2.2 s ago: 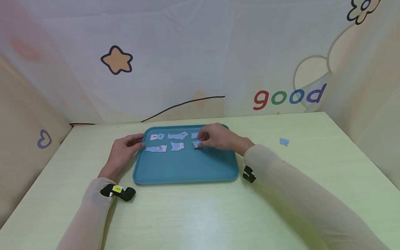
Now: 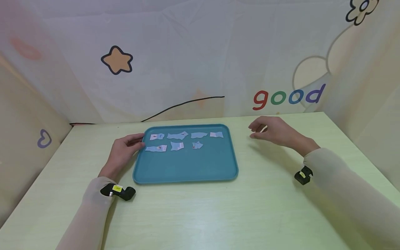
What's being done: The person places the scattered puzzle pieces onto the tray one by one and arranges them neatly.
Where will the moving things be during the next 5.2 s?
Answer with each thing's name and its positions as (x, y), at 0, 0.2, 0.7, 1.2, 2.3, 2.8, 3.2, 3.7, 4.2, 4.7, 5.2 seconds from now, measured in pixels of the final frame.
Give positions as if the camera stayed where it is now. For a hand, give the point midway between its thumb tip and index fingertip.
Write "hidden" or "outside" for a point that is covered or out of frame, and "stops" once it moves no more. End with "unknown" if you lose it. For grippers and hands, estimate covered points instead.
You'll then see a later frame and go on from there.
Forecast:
squarish light-blue puzzle piece: (284, 142) (284, 142) (284, 142) (284, 142) (284, 141) (283, 141) (269, 136) (249, 133) (232, 136) (220, 139) (215, 141)
right hand: (249, 133) (256, 134) (273, 135) (280, 138) (281, 141) (280, 141) (268, 137) (249, 134) (233, 136) (222, 139) (217, 141)

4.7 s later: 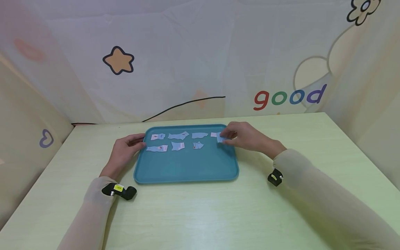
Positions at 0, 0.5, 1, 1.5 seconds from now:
squarish light-blue puzzle piece: (221, 139) (216, 141) (214, 141) (214, 144)

